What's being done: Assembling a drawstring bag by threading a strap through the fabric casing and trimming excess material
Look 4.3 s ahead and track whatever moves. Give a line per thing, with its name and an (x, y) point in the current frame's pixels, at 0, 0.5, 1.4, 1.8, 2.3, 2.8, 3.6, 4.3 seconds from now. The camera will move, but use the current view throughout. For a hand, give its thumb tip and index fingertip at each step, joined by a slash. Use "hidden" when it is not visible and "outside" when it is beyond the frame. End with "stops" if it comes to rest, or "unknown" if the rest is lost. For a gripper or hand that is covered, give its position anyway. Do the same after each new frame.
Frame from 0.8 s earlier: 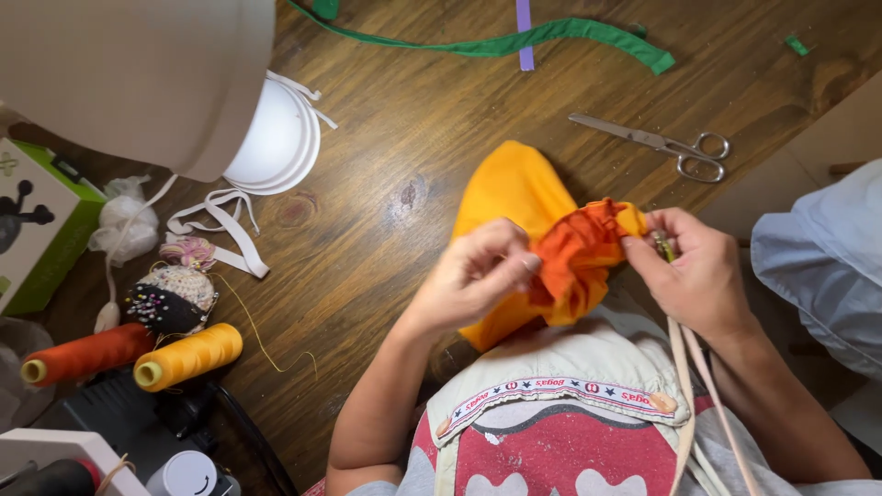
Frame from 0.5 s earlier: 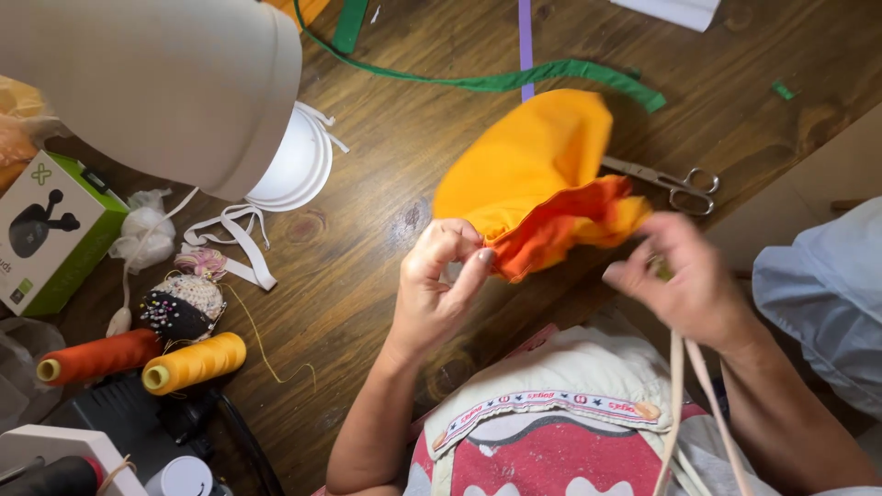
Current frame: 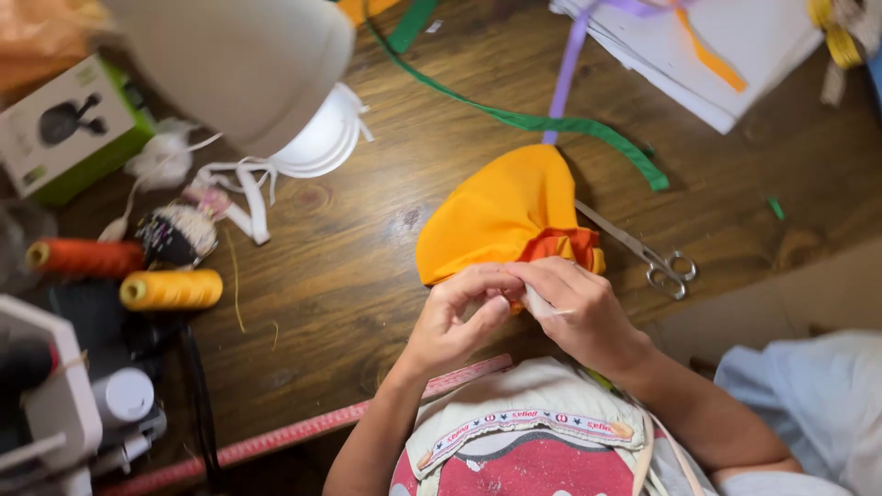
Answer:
yellow-orange fabric bag with orange casing: (507, 220) (503, 246) (573, 273) (478, 302) (440, 314) (389, 330) (418, 299) (434, 275)
white elastic drawstring strap: (543, 306) (589, 247) (672, 139) (619, 226) (583, 174) (612, 122) (457, 245) (481, 216)
left hand: (514, 306)/(521, 292) (544, 304)/(519, 284) (571, 294)/(554, 281) (488, 330)/(465, 344) (413, 357)/(409, 369) (365, 340)/(362, 334) (271, 276)/(267, 267) (219, 229)/(217, 226)
right hand: (514, 287)/(504, 276) (529, 255)/(533, 253) (636, 145)/(632, 126) (644, 171)/(601, 171) (586, 119)/(576, 120) (610, 117)/(655, 144) (458, 268)/(431, 232) (414, 281)/(409, 277)

